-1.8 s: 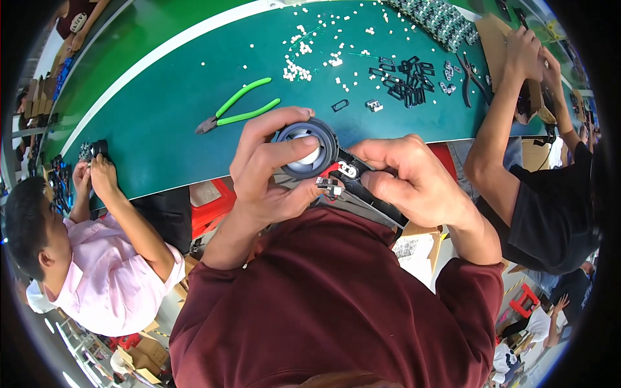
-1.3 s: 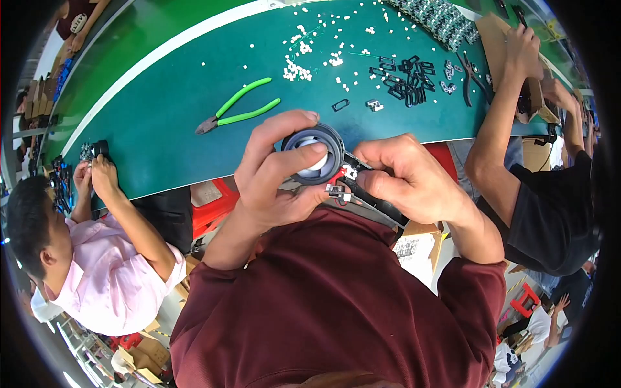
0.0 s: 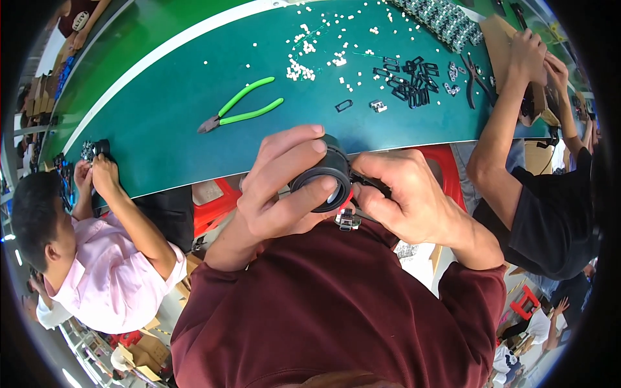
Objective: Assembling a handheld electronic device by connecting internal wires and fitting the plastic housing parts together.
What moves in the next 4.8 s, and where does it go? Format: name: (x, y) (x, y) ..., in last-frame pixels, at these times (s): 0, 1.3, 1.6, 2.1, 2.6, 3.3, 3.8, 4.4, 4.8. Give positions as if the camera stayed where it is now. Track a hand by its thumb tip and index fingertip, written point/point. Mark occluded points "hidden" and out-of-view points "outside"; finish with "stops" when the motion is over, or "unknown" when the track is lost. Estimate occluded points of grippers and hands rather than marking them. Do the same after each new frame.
black handheld fan with blue battery: (347, 180) (196, 28) outside outside outside outside stops
black handheld fan housing with red wires: hidden outside outside outside outside outside outside (316, 152) (321, 172)
left hand: (347, 190)/(334, 176) (180, 67)/(133, 42) (175, 104)/(147, 90) (184, 120)/(172, 110) (173, 122)/(165, 112) (156, 119)/(148, 108) (321, 18)/outside (295, 116)/(291, 84) (302, 135)/(305, 106)
right hand: (364, 191)/(359, 186) (193, 30)/(212, 40) outside outside outside outside outside (343, 179)/(337, 126) (340, 179)/(333, 168)

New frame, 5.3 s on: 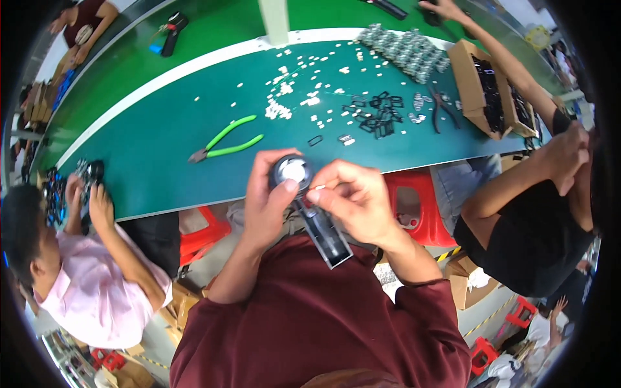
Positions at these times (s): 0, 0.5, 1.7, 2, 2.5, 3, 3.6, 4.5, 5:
black handheld fan housing with red wires: (307, 204) (322, 214) (287, 212) (279, 205) (274, 197) (281, 195) (243, 181) (282, 205) (278, 196)
small silver switch piece: hidden hidden (416, 119) (406, 117) (370, 123) hidden hidden hidden hidden
left hand: (291, 180)/(290, 154) (326, 207)/(324, 165) (285, 192)/(281, 159) (280, 184)/(269, 148) (273, 179)/(259, 145) (278, 178)/(265, 145) (235, 151)/(252, 135) (288, 205)/(230, 190) (272, 200)/(257, 166)
right hand: (310, 195)/(313, 193) (329, 194)/(334, 190) (422, 123)/(420, 114) (410, 124)/(411, 116) (374, 127)/(375, 118) (370, 137)/(367, 125) (369, 126)/(366, 122) (304, 201)/(289, 206) (300, 207)/(285, 190)

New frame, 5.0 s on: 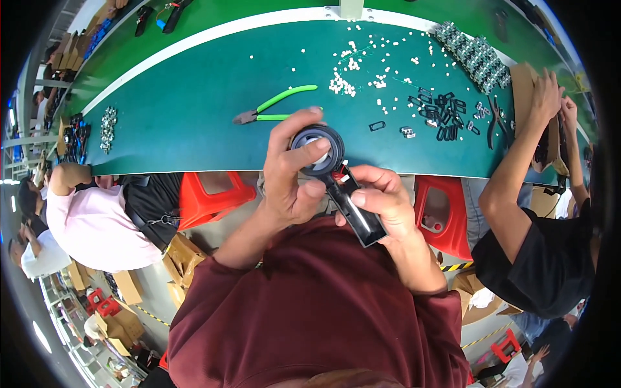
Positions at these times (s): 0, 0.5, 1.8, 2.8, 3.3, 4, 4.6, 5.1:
black handheld fan housing with red wires: (337, 178) (347, 149) (314, 158) (313, 166) (316, 169) (326, 171) (316, 165) (323, 172)
left hand: (332, 182)/(325, 142) (325, 162)/(322, 129) (281, 138)/(303, 125) (285, 157)/(304, 134) (289, 162)/(306, 136) (307, 157)/(322, 138) (294, 145)/(318, 128) (294, 153)/(316, 131)
right hand: (356, 195)/(342, 173) (346, 184)/(355, 155) (325, 188)/(332, 173) (327, 180)/(330, 169) (332, 183)/(331, 171) (341, 187)/(339, 172) (316, 205)/(332, 165) (335, 170)/(337, 180)

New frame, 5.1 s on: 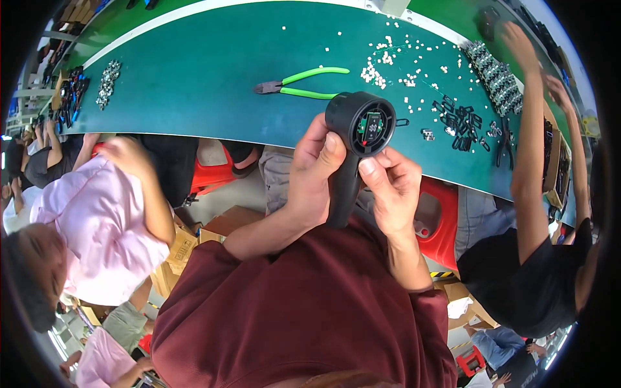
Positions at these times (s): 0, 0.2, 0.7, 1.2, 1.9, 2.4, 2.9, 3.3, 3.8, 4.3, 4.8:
black handheld fan housing with red wires: (349, 158) (345, 153) (343, 130) (360, 157) (358, 177) (351, 188) (360, 198) (360, 189) (366, 172) (366, 166) (378, 156)
small silver switch piece: hidden hidden hidden hidden hidden hidden hidden hidden (492, 141) (477, 138) (445, 155)
left hand: (326, 133)/(348, 115) (325, 132)/(343, 116) (346, 144)/(333, 104) (355, 161)/(358, 116) (350, 164)/(355, 123) (343, 172)/(354, 128) (356, 180)/(362, 135) (355, 169)/(359, 130) (366, 146)/(370, 113) (368, 140)/(364, 109) (376, 135)/(371, 105)
right hand: (362, 158)/(360, 168) (355, 157)/(351, 164) (363, 147)/(361, 126) (384, 143)/(376, 122) (367, 192)/(393, 162) (367, 185)/(370, 179) (381, 184)/(385, 183) (378, 177)/(381, 175) (405, 171)/(415, 162) (474, 144)/(478, 137) (448, 162)/(448, 156)

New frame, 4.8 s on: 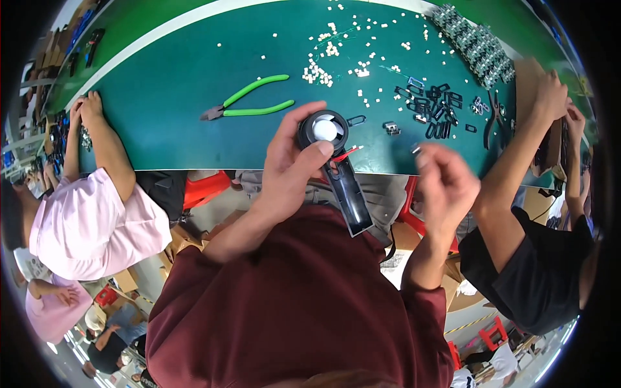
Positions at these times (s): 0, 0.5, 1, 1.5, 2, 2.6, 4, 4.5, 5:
black handheld fan housing with red wires: (336, 164) (338, 174) (335, 178) (335, 184) (338, 190) (329, 191) (330, 197) stops
small silver switch piece: (416, 150) (337, 182) hidden hidden hidden hidden (334, 201) (333, 201) (341, 204)
left hand: (327, 143)/(323, 107) (339, 159)/(327, 113) (336, 162)/(325, 117) (338, 166)/(330, 117) (338, 183)/(325, 121) (326, 186)/(314, 122) (323, 194)/(313, 126) stops
right hand: (423, 156)/(424, 148) (352, 190)/(351, 179) (350, 193)/(346, 176) (352, 194)/(344, 183) (340, 188)/(365, 176) (334, 193)/(345, 183) (339, 205)/(332, 195) (338, 204)/(331, 198) (341, 209)/(332, 201)

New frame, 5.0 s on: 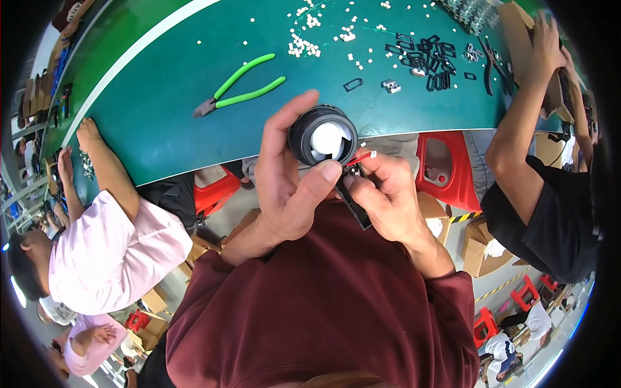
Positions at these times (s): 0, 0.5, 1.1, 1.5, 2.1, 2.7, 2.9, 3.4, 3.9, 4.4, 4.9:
black handheld fan housing with red wires: (340, 169) (338, 158) (337, 160) (332, 152) (338, 157) (340, 158) (338, 157) (345, 158) (345, 162) (346, 168) (345, 173)
small silver switch piece: (351, 171) (347, 162) (368, 151) (384, 144) (366, 149) (349, 154) (344, 156) (346, 156) (344, 160) hidden hidden
left hand: (332, 164)/(306, 94) (328, 146)/(305, 90) (332, 147)/(308, 92) (320, 138)/(295, 88) (331, 145)/(305, 88) (336, 147)/(310, 90) (331, 144)/(305, 88) (336, 148)/(313, 87) (335, 147)/(314, 88) (340, 160)/(321, 96) (339, 164)/(320, 98)
right hand: (352, 178)/(342, 173) (353, 165)/(365, 148) (356, 171)/(351, 154) (384, 152)/(383, 136) (354, 166)/(353, 156) (358, 165)/(351, 150) (357, 163)/(357, 150) (356, 162)/(359, 156) (351, 166)/(354, 163) (350, 167)/(350, 166) (349, 170)/(354, 176)

